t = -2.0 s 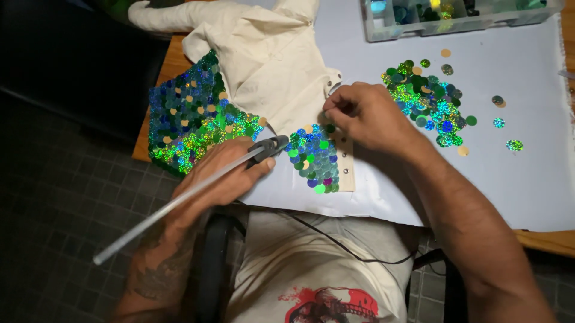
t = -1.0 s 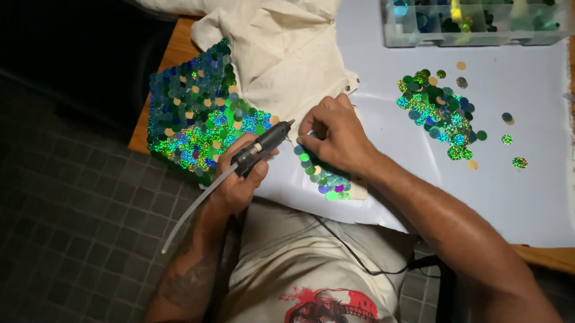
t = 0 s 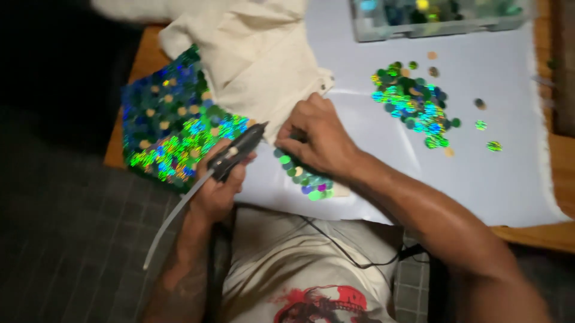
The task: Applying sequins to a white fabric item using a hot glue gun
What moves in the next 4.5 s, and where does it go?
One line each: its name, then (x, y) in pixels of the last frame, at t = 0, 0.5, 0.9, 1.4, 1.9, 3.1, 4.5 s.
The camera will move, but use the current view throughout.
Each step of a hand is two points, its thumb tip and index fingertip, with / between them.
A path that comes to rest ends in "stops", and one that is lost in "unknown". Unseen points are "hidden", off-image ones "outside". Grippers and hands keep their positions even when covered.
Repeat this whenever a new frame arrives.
black hot glue gun: (236, 153) (247, 136) (268, 123) (245, 113) (249, 169) (248, 164) (245, 164)
left hand: (245, 165)/(254, 161) (254, 144)/(247, 121) (274, 131)/(289, 136) (250, 120)/(265, 117) (259, 179)/(253, 180) (257, 175)/(250, 183) (247, 174)/(240, 182)
right hand: (275, 145)/(283, 139) (413, 71)/(414, 65) (402, 75)/(401, 76) (406, 66)/(408, 66) (340, 110)/(336, 105) (363, 117)/(359, 112) (303, 131)/(304, 131)

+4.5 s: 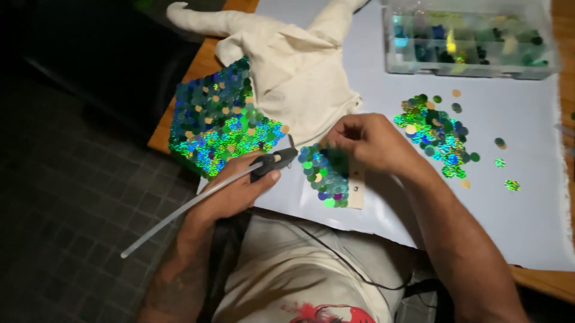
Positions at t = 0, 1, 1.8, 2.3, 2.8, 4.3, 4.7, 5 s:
black hot glue gun: (273, 162) (277, 159) (249, 138) (248, 139) (247, 138) (258, 120) (265, 121) (273, 119)
blue-green sequin: hidden (327, 125) (293, 153) (289, 149) (288, 149) (292, 141) stops
left hand: (274, 172)/(266, 179) (279, 166)/(267, 177) (251, 149)/(263, 150) (253, 150)/(265, 152) (251, 149)/(264, 149) (262, 129)/(277, 133) (268, 126)/(285, 138) (277, 126)/(290, 137)
right hand: (329, 142)/(330, 143) (328, 126)/(326, 121) (296, 149)/(298, 147) (296, 150)/(297, 145) (296, 151)/(298, 147) (329, 215)/(344, 200) (346, 206)/(345, 192) (355, 223)/(355, 213)

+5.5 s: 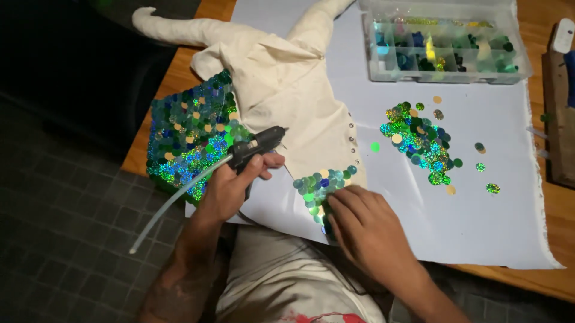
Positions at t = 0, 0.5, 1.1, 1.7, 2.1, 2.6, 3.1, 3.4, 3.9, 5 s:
black hot glue gun: (257, 146) (301, 138) (300, 139) (296, 176) (300, 184) (325, 167) (325, 166) (327, 165) (317, 167) (292, 168)
bright green sequin: (375, 146) (375, 146) (375, 146) hidden hidden hidden hidden hidden hidden (344, 167)
left hand: (261, 157)/(278, 162) (304, 147)/(316, 145) (302, 146)/(315, 144) (301, 191)/(299, 190) (304, 198)/(305, 192) (328, 179)/(308, 180) (327, 177)/(309, 177) (329, 177)/(307, 181) (322, 182)/(307, 185) (297, 179)/(303, 179)
right hand: (330, 217)/(328, 197) (321, 209)/(321, 186) (321, 210)/(321, 195) (373, 158)/(372, 147) (382, 223)/(384, 201) (403, 257)/(400, 243) (415, 244)/(411, 240) (416, 244)/(412, 240) (399, 210)/(398, 208) (344, 167)/(350, 160)

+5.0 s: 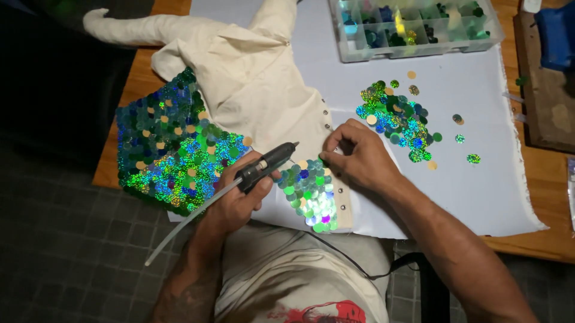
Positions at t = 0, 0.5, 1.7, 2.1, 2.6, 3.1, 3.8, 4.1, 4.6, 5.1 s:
black hot glue gun: (266, 165) (265, 166) (266, 166) (268, 166) (267, 166) (273, 167) (294, 160) (294, 161) (280, 162) (266, 166)
gray-teal sequin: hidden hidden hidden hidden hidden (378, 110) (353, 131) (354, 130) (334, 145) (316, 159)
left hand: (271, 177)/(280, 175) (271, 177)/(280, 175) (273, 176)/(278, 179) (278, 175)/(284, 174) (276, 177)/(284, 174) (279, 179)/(283, 178) (297, 172)/(283, 174) (299, 171)/(283, 175) (282, 173)/(274, 168) (271, 177)/(276, 172)
right hand: (323, 157)/(328, 148) (323, 158)/(328, 153) (407, 99)/(404, 103) (402, 97)/(402, 90) (378, 112)/(379, 103) (385, 113)/(384, 107) (359, 134)/(357, 133) (360, 132)/(359, 129) (373, 122)/(376, 123) (320, 156)/(324, 156)

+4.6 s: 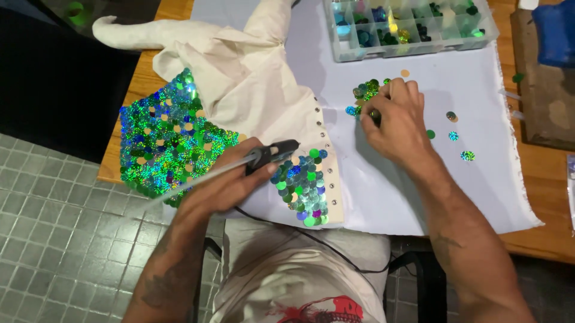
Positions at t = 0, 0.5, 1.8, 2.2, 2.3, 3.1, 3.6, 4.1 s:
black hot glue gun: (270, 155) (256, 159) (256, 158) (256, 158) (257, 158) (273, 158) (275, 159) (261, 157)
gray-teal sequin: (325, 140) (308, 154) stops
dark green sequin: hidden hidden (379, 134) (379, 133) (371, 133) (319, 136) (317, 134) (302, 150)
left hand: (271, 165)/(265, 161) (260, 169)/(266, 165) (260, 170)/(270, 171) (259, 169)/(269, 167) (259, 169)/(268, 167) (275, 170)/(268, 166) (276, 170)/(262, 171) (264, 168)/(264, 166)
right hand: (365, 118)/(369, 120) (312, 151)/(316, 151) (385, 141)/(384, 132) (380, 137)/(381, 135) (383, 129)/(384, 127) (323, 139)/(320, 133) (324, 136)/(319, 131) (305, 147)/(306, 147)

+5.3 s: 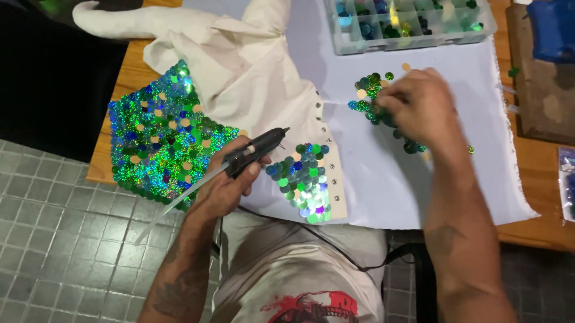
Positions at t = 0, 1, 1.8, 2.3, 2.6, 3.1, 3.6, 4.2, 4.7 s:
black hot glue gun: (254, 151) (265, 160) (272, 158) (260, 166) (245, 158) (248, 159) stops
gray-teal sequin: hidden (381, 108) (371, 111) (303, 150) (291, 153) (289, 153) (294, 152) stops
left hand: (259, 162)/(267, 160) (270, 172)/(255, 172) (277, 169)/(256, 171) (263, 181)/(262, 174) (250, 170)/(257, 158) (251, 171)/(263, 166) (251, 172)/(265, 166) (256, 173)/(256, 160) (256, 173)/(260, 162)
right hand: (378, 103)/(381, 99) (386, 102)/(385, 107) (373, 106)/(375, 110) (308, 145)/(310, 140) (295, 149)/(297, 146) (290, 151)/(293, 146) (304, 136)/(310, 129) (395, 119)/(395, 119) (399, 116)/(405, 114)

